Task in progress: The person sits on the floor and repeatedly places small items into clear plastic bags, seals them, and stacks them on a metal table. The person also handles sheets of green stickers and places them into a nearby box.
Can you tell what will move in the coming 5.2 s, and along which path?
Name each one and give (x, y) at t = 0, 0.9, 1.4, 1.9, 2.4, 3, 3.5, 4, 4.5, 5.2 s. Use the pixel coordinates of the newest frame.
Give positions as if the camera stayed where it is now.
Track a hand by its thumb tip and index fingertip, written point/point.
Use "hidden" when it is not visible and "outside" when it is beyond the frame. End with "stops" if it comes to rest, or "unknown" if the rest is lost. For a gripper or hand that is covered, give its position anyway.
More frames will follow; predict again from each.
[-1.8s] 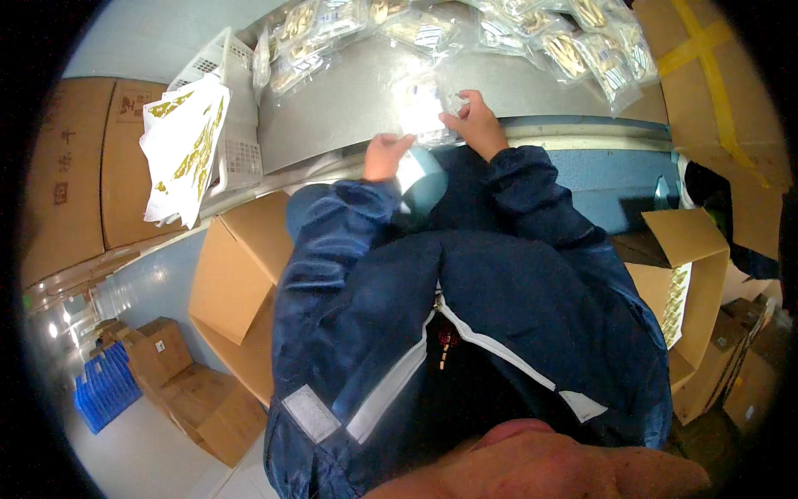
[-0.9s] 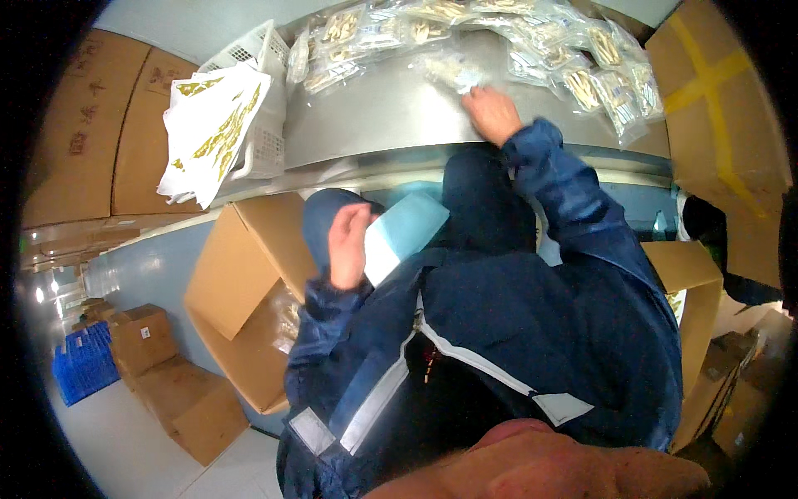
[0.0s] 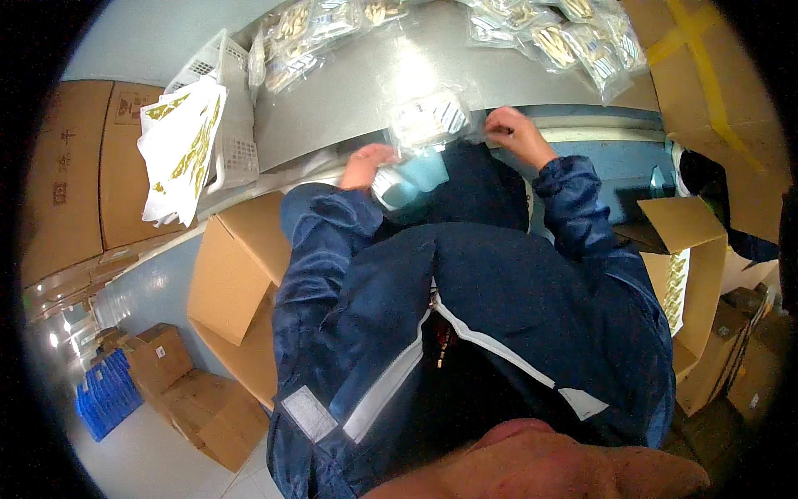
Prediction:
blue backing strip of labels: (409, 180) (411, 193) (409, 209) (399, 200) (425, 172) (432, 158) (417, 188) (355, 254) (350, 240) (329, 241)
clear bag of pale sticks: (433, 119) (428, 98) (428, 98) (428, 98) (428, 98) (424, 100) (369, 97) (276, 338) (286, 331) (283, 314)
white printed label: hidden (405, 197) (408, 171) (478, 113) (431, 122) (429, 113) (370, 103) hidden hidden hidden
left hand: (387, 151)/(394, 152) (389, 150)/(394, 148) (389, 166)/(396, 169) (390, 177)/(394, 169) (416, 130)/(416, 135) (417, 125)/(396, 123) (405, 184)/(405, 176) (310, 241)/(306, 233) (304, 273)/(295, 282) (253, 241)/(267, 243)
right hand: (492, 135)/(491, 131) (404, 157)/(393, 127) (405, 168)/(406, 146) (477, 105)/(486, 108) (452, 116)/(455, 115) (450, 95)/(469, 90) (389, 87)/(390, 86) (281, 227)/(275, 216) (378, 181)/(373, 175) (352, 87)/(359, 93)

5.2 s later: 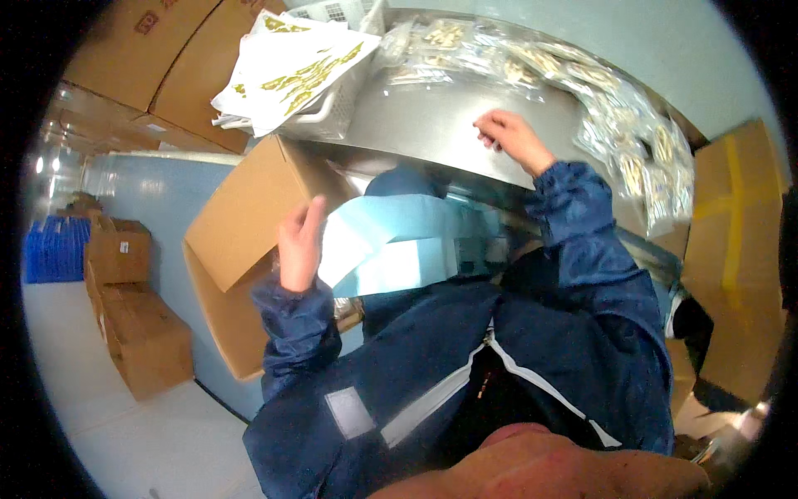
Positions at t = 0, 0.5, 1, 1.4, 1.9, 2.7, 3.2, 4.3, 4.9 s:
blue backing strip of labels: (393, 243) (460, 203) (477, 238) (471, 241) (465, 229) (484, 222) (474, 230) (482, 205) (482, 209)
clear bag of pale sticks: (401, 50) (397, 47) (505, 147) (506, 158) (507, 144) stops
white printed label: hidden hidden (472, 246) (456, 252) (453, 236) (499, 207) (479, 211) (502, 153) (498, 159)
left hand: (320, 202)/(328, 212) (463, 168)/(459, 175) (492, 207)/(483, 212) (467, 216)/(459, 220) (453, 196)/(452, 202) (468, 201)/(470, 205) (466, 191)/(470, 192) (491, 150)/(487, 162) (487, 160)/(461, 153)
right hand: (479, 124)/(478, 132) (417, 65)/(417, 70) (534, 188)/(531, 187) (533, 188)/(528, 179) (516, 106)/(514, 104) (503, 185)/(501, 163) (510, 188)/(509, 186) (518, 154)/(518, 164) (514, 162)/(532, 159)

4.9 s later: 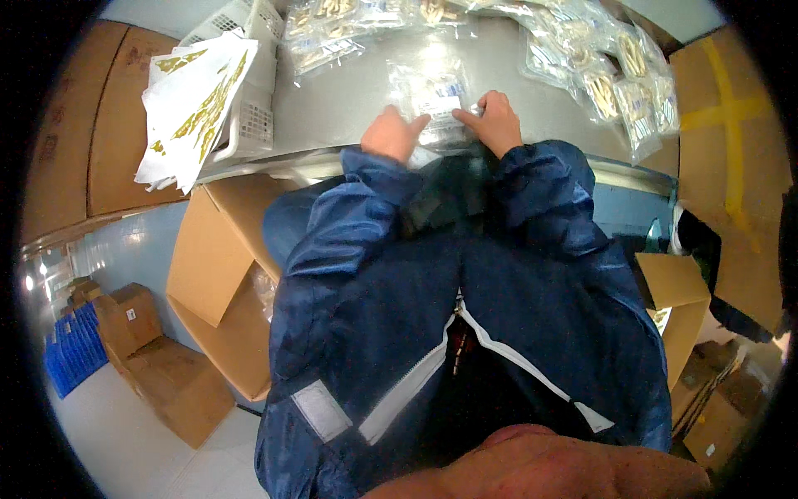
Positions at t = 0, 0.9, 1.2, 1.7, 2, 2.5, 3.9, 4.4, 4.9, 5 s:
blue backing strip of labels: (436, 175) (368, 232) (404, 215) (426, 209) (424, 214) (395, 202) (394, 207) (359, 255) (420, 207) (424, 211)
clear bag of pale sticks: (435, 97) (265, 299) (265, 299) (265, 299) (265, 299) (265, 299) hidden hidden hidden hidden
clear bag of pale sticks: (384, 15) (381, 11) (409, 85) (407, 99) (407, 99) (407, 99) (392, 128) (265, 300) stops
clear bag of pale sticks: hidden (461, 30) (461, 30) (461, 30) (461, 30) (461, 30) (461, 30) (459, 46) (431, 85) (428, 101)
white printed label: hidden (353, 250) (398, 218) (422, 197) (414, 182) (471, 119) (392, 128) hidden hidden hidden
white printed label: hidden hidden hidden hidden hidden hidden hidden (329, 289) (406, 213) (413, 215)
left hand: (426, 121)/(397, 121) (319, 214)/(325, 206) (383, 178)/(387, 171) (398, 163)/(398, 157) (395, 176)/(402, 177) (378, 177)/(382, 165) (376, 147)/(387, 153) (279, 259)/(289, 245) (402, 159)/(405, 158) (414, 163)/(416, 163)
right hand: (459, 113)/(479, 103) (406, 34)/(403, 31) (444, 120)/(444, 116) (422, 180)/(415, 152) (417, 177)/(417, 152) (469, 112)/(472, 114) (410, 118)/(416, 102) (479, 62)/(466, 38) (468, 88)/(465, 84) (460, 101)/(461, 97)

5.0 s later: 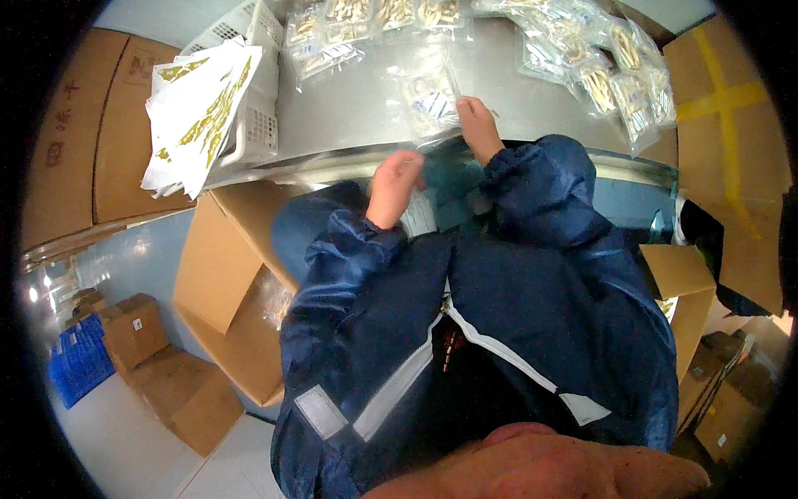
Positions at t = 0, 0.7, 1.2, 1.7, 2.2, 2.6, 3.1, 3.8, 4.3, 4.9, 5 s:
blue backing strip of labels: (430, 210) (435, 196) (425, 182) (429, 211) (443, 176) (443, 175) (430, 203) (373, 221) (404, 212) (414, 209) (416, 217)
clear bag of pale sticks: (430, 102) (430, 97) (430, 97) (430, 97) (430, 97) (436, 92) (418, 123) (276, 303) stops
clear bag of pale sticks: hidden hidden hidden hidden hidden (350, 11) (350, 11) (347, 15) (422, 106) (414, 106) (414, 106)
white printed label: (419, 213) (442, 174) (462, 146) (442, 143) (445, 111) (444, 113) (421, 127) hidden hidden hidden hidden
white printed label: hidden hidden hidden hidden hidden hidden hidden (362, 249) (392, 213) (400, 204) (405, 216)
left hand: (418, 162)/(420, 163) (413, 179)/(417, 180) (405, 170)/(406, 157) (422, 151)/(427, 159) (431, 116)/(428, 129) (431, 115)/(418, 124) (417, 171)/(417, 174) (333, 224)/(339, 218) (369, 170)/(373, 155) (386, 168)/(381, 172) (389, 174)/(389, 181)
right hand: (461, 101)/(461, 98) (440, 146)/(440, 121) (471, 133)/(470, 134) (457, 145)/(459, 127) (462, 99)/(467, 101) (462, 105)/(468, 105) (432, 108)/(425, 104) (373, 20)/(365, 6) (454, 61)/(448, 64) (454, 95)/(463, 74) (430, 147)/(425, 120)

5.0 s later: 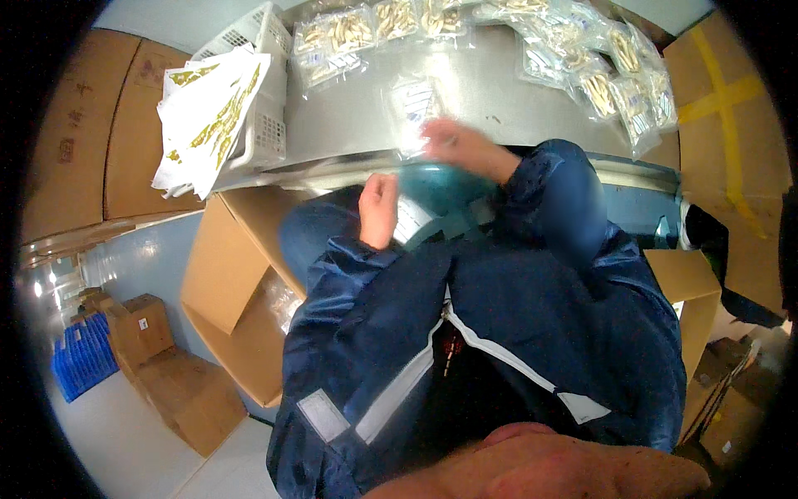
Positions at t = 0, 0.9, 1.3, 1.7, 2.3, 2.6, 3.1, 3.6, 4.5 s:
blue backing strip of labels: (421, 218) (425, 192) (414, 213) (426, 177) (422, 185) (371, 243) (381, 218) (412, 218) (429, 209)
clear bag of pale sticks: (416, 112) (416, 112) (416, 112) (416, 112) (413, 114) (263, 208) (284, 301) stops
clear bag of pale sticks: (350, 30) (350, 30) (350, 30) (350, 30) (350, 30) (350, 30) (348, 29) (424, 106) (424, 106)
white printed label: (410, 217) (461, 163) (422, 161) (423, 121) (413, 122) hidden hidden hidden hidden
white printed label: hidden hidden hidden hidden hidden hidden (369, 231) (402, 219) (424, 188)
left hand: (395, 175)/(395, 183) (400, 176)/(403, 168) (406, 158)/(413, 165) (405, 125)/(405, 131) (404, 144)/(393, 150) (312, 230)/(317, 223) (346, 200)/(350, 193) (382, 183)/(382, 177) (407, 169)/(411, 165)
right hand: (436, 149)/(431, 124) (456, 145)/(462, 147) (423, 170)/(430, 142) (435, 118)/(444, 125) (438, 118)/(449, 109) (353, 117)/(347, 111) (380, 42)/(377, 38) (439, 157)/(444, 164) (426, 170)/(432, 165)

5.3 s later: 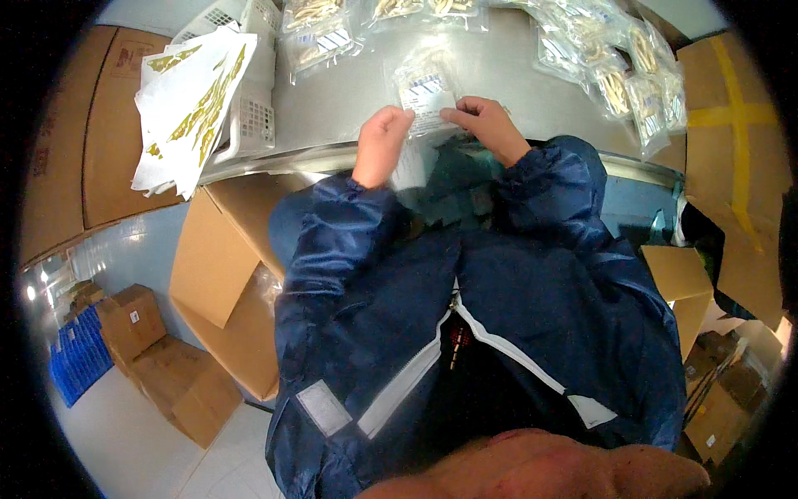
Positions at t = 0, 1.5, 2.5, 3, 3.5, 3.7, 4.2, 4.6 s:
blue backing strip of labels: (421, 172) (361, 245) (402, 176) (420, 208) (432, 217) (436, 213) (422, 207) (423, 164)
clear bag of pale sticks: (323, 47) (313, 50) (400, 96) (418, 90) stops
white printed label: hidden hidden hidden hidden hidden (429, 190) (421, 140) (422, 106)
left hand: (413, 115)/(414, 125) (310, 232)/(311, 215) (381, 133)/(356, 123) (385, 153)/(391, 149) (396, 167)/(404, 175) (400, 166)/(408, 166) (404, 145)/(410, 156) (406, 106)/(408, 116)
right hand: (444, 116)/(455, 119) (352, 57)/(334, 30) (438, 89)/(436, 71) (404, 178)/(398, 149) (417, 186)/(417, 160) (430, 162)/(430, 159) (437, 159)/(445, 137) (437, 93)/(445, 97)

